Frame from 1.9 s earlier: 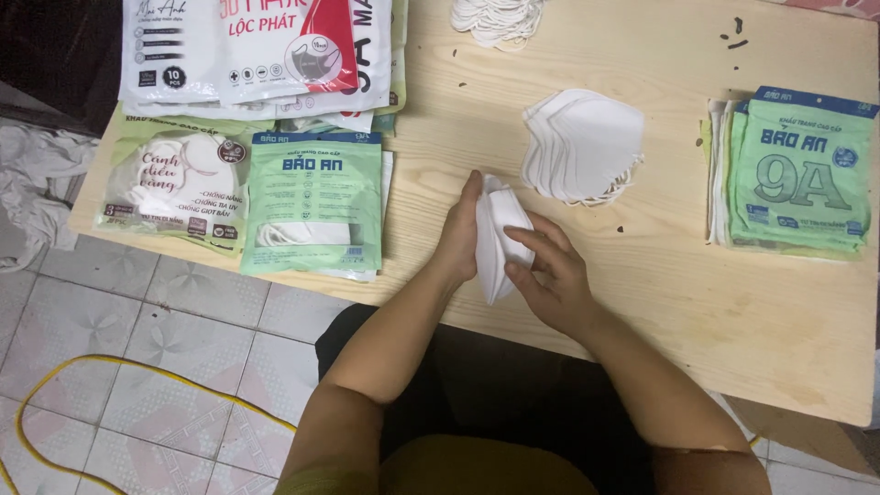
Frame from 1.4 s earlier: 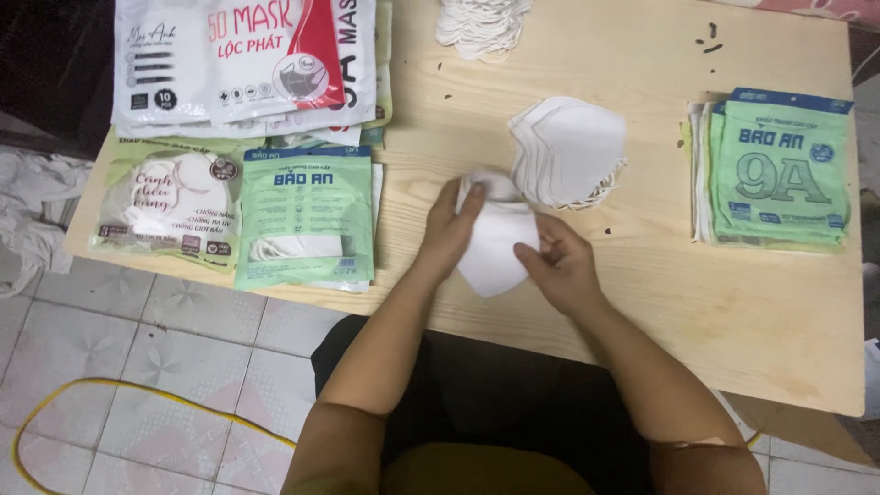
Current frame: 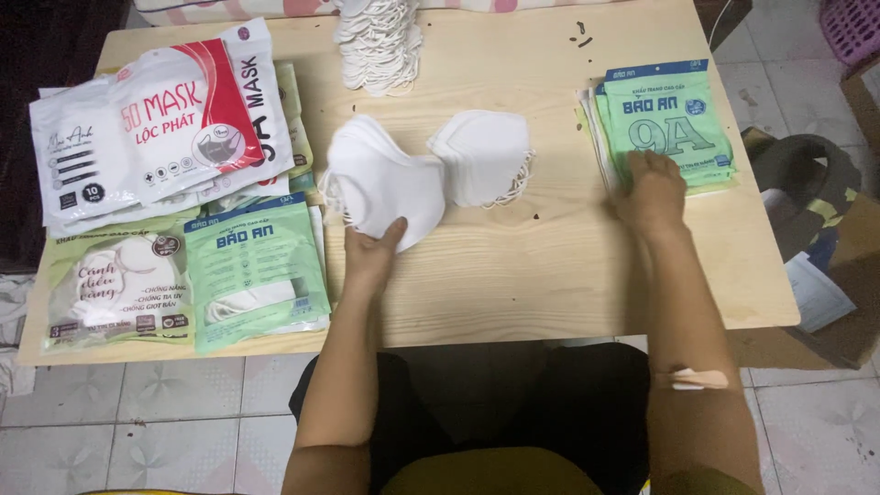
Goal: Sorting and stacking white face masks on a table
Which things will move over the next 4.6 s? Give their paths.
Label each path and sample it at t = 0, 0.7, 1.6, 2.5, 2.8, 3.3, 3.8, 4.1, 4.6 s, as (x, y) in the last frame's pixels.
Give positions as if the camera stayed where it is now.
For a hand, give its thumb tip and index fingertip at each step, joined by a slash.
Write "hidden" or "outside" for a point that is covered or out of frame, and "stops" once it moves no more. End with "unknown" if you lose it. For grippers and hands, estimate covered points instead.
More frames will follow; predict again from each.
stack of white face masks: (386, 182) (344, 182) (378, 191) (499, 266) (512, 249) (566, 195) (550, 210) (553, 251) (491, 331)
green Bao An 9A mask bag: (667, 127) (654, 135) (414, 291) (410, 276) (410, 276) (436, 272) (430, 276) (420, 266) (428, 258)
left hand: (404, 225)/(374, 204) (377, 205)/(340, 192) (407, 216)/(377, 202) (465, 262)/(436, 210) (463, 243)/(444, 218) (481, 304)/(462, 265) (505, 291)/(469, 245) (458, 289)/(451, 253) (446, 275)/(448, 268)
right hand: (617, 189)/(630, 156) (628, 192)/(641, 181) (420, 248)/(413, 219) (524, 271)/(512, 235) (534, 254)/(533, 229) (583, 216)/(592, 187) (571, 229)/(579, 202) (582, 247)/(583, 219) (510, 312)/(466, 270)

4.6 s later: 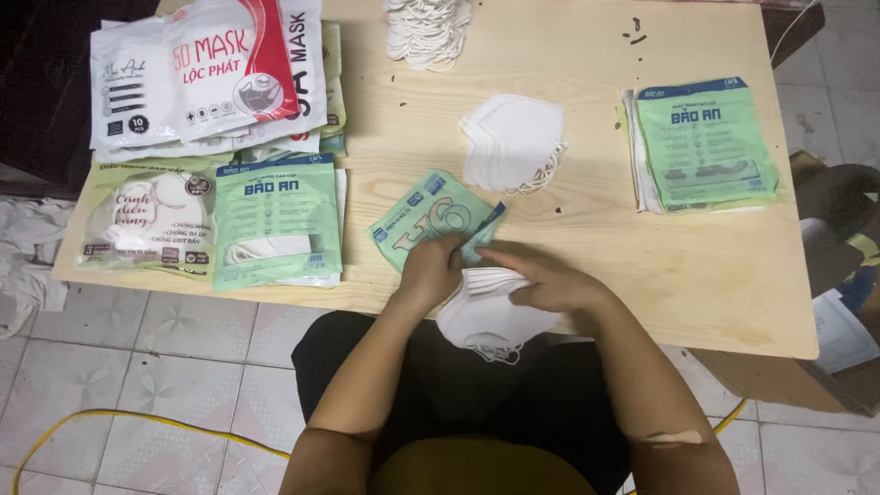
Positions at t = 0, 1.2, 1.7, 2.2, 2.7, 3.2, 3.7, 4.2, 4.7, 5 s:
stack of white face masks: (492, 313) (478, 317) (513, 292) (515, 247) (499, 246) hidden hidden hidden hidden hidden
green Bao An 9A mask bag: (437, 223) (449, 222) (443, 218) (441, 223) (445, 229) (461, 245) (459, 245) (459, 228) (461, 286) (450, 266)
left hand: (457, 254)/(461, 248) (446, 247)/(445, 233) (449, 252)/(453, 225) (477, 251)/(476, 223) (480, 244)/(479, 220) (527, 267)/(518, 240) (484, 311)/(489, 248) (430, 276)/(440, 256) (423, 255)/(429, 265) (408, 231)/(416, 228)
right hand: (514, 298)/(477, 250) (501, 295)/(466, 270) (556, 268)/(545, 244) (515, 249)/(519, 228) (516, 251)/(520, 227) (497, 256)/(498, 250) (500, 229)/(512, 219) (548, 215)/(554, 187) (497, 248)/(499, 239) (473, 271)/(469, 246)

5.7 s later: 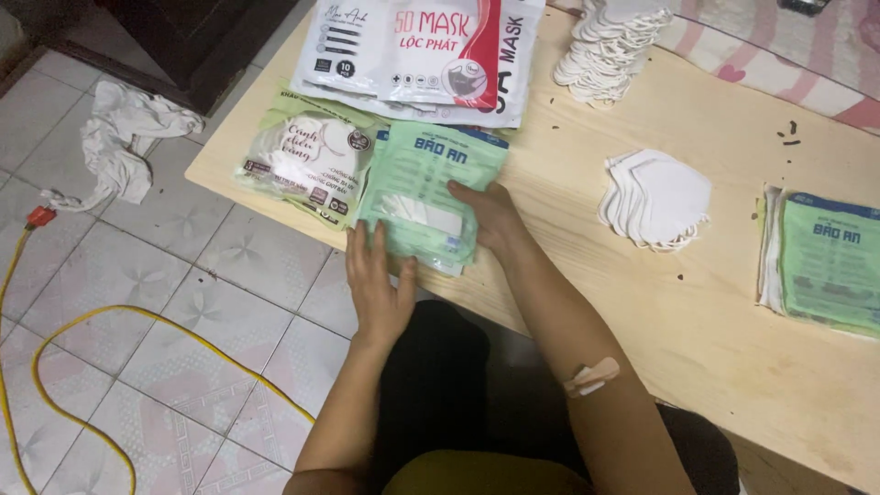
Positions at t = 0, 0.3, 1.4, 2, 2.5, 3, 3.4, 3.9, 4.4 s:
green Bao An 9A mask bag: (432, 193) (405, 191) (329, 223) stops
fanned pile of white masks: (656, 198) (656, 198) (553, 172) (557, 197) (559, 200) (562, 176) stops
stack of white face masks: hidden hidden hidden hidden (564, 225) (552, 236) (525, 250) (523, 249) (531, 255)
left hand: (409, 257)/(378, 223) (406, 255)/(374, 226) (508, 226)/(503, 212) (506, 228)/(502, 217) (505, 226)/(501, 216) (508, 219)/(505, 206) (507, 222)/(518, 220) (515, 227)/(520, 223) (506, 221)/(516, 223)
right hand: (438, 180)/(456, 179) (406, 182)/(432, 182) (559, 170)/(593, 131) (568, 225)/(607, 176) (577, 225)/(600, 198) (573, 220)/(583, 200) (550, 229)/(557, 207) (568, 211)/(571, 205) (565, 226)/(566, 215)

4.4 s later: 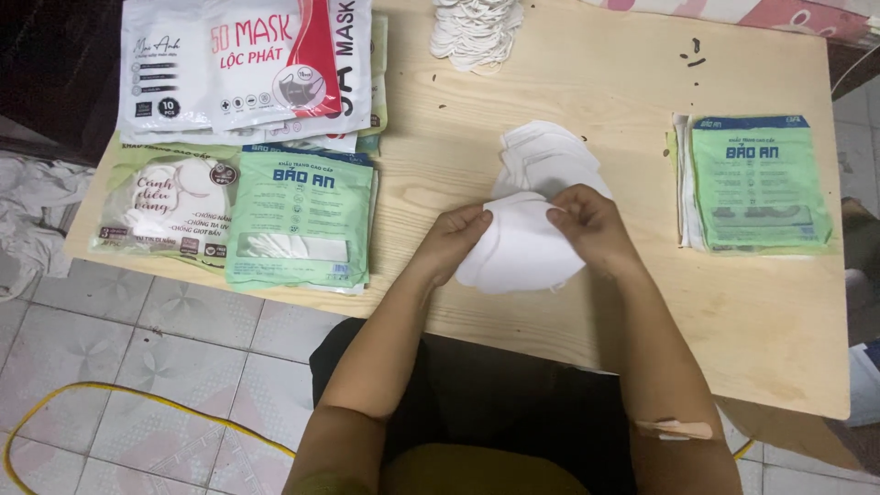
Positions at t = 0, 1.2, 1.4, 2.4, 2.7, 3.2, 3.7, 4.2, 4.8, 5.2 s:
stack of white face masks: (518, 245) (497, 240) (491, 237) (507, 249) (504, 254) (501, 254) (499, 254) (494, 245) (508, 256) (495, 245)
white face mask: hidden (561, 202) (564, 197) (518, 248) hidden hidden hidden hidden hidden hidden
white face mask: hidden hidden hidden hidden hidden hidden (561, 203) (606, 185) (519, 257) hidden
left hand: (491, 210)/(503, 212) (479, 211)/(491, 207) (473, 209)/(485, 206) (481, 213)/(498, 220) (491, 226)/(500, 230) (487, 225)/(499, 227) (491, 226)/(501, 229) (477, 217)/(491, 214) (493, 219)/(504, 227) (481, 216)/(491, 217)
right hand: (554, 213)/(556, 201) (559, 201)/(583, 175) (580, 188)/(608, 169) (530, 224)/(531, 216) (521, 225)/(522, 216) (549, 210)/(584, 169) (552, 208)/(585, 171) (652, 165)/(660, 160) (517, 229)/(519, 222) (560, 186)/(569, 173)

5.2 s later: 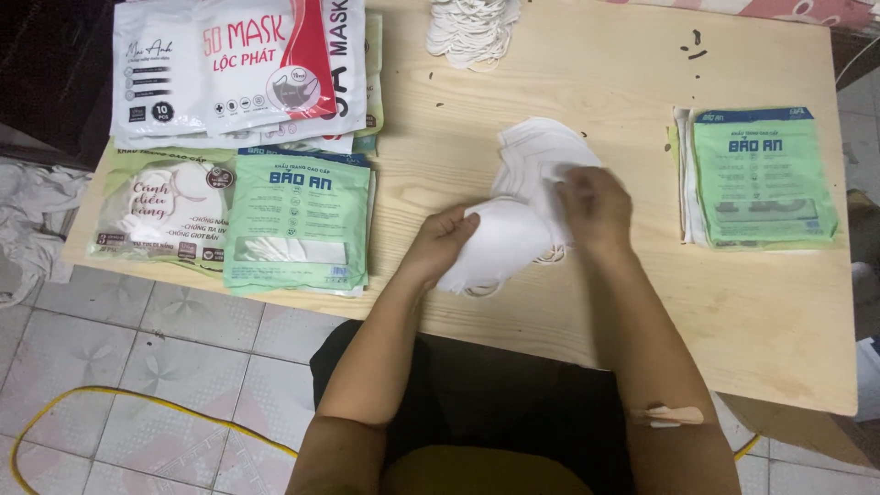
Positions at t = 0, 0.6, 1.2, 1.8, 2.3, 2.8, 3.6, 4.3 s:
white face mask: hidden (564, 203) (560, 241) (506, 251) hidden hidden hidden hidden
white face mask: hidden hidden hidden hidden hidden hidden (570, 179) (504, 240)
left hand: (478, 215)/(488, 217) (470, 210)/(482, 209) (462, 207)/(474, 204) (480, 218)/(490, 224) (479, 219)/(488, 224) (488, 223)/(496, 227) (476, 212)/(486, 214) (477, 208)/(488, 210)
right hand: (558, 184)/(567, 170) (576, 188)/(587, 176) (590, 212)/(600, 187) (530, 218)/(533, 206) (559, 216)/(560, 203) (521, 220)/(523, 214) (599, 172)/(606, 163) (522, 214)/(529, 209)

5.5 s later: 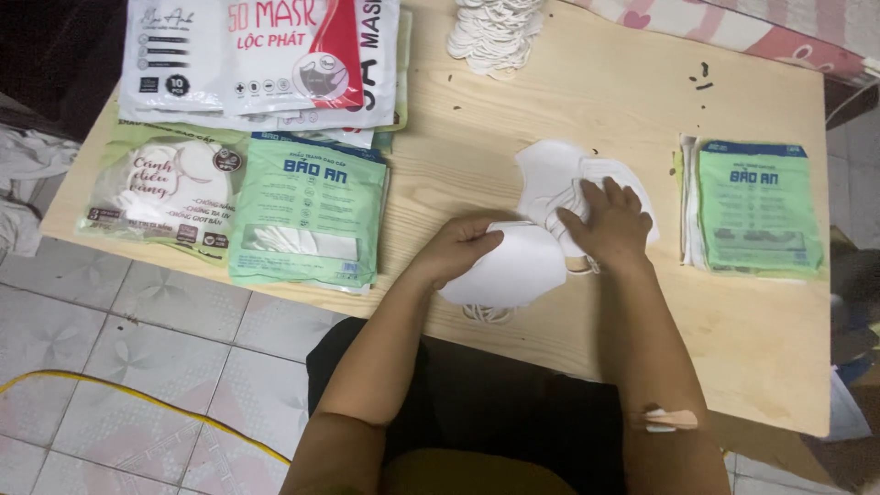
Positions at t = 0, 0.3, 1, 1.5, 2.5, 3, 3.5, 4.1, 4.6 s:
stack of white face masks: (505, 264) (512, 266) (504, 257) (492, 253) (487, 254) (511, 261) (506, 261) (496, 256) (513, 255)
white face mask: hidden (607, 212) (610, 219) (542, 266) (540, 263) hidden hidden hidden hidden
white face mask: hidden hidden hidden hidden hidden hidden (600, 217) (585, 243) (527, 249)
left hand: (505, 232)/(515, 226) (507, 234)/(512, 230) (499, 224)/(502, 212) (501, 221)/(505, 211) (491, 222)/(506, 212) (504, 226)/(509, 223) (496, 224)/(505, 223) (490, 216)/(501, 220) (498, 209)/(511, 220)
right hand: (563, 212)/(585, 185) (613, 222)/(649, 185) (653, 203)/(670, 190) (571, 233)/(577, 210) (570, 227)/(575, 218) (570, 209)/(572, 202) (608, 218)/(648, 187) (620, 216)/(635, 194) (554, 221)/(557, 212)

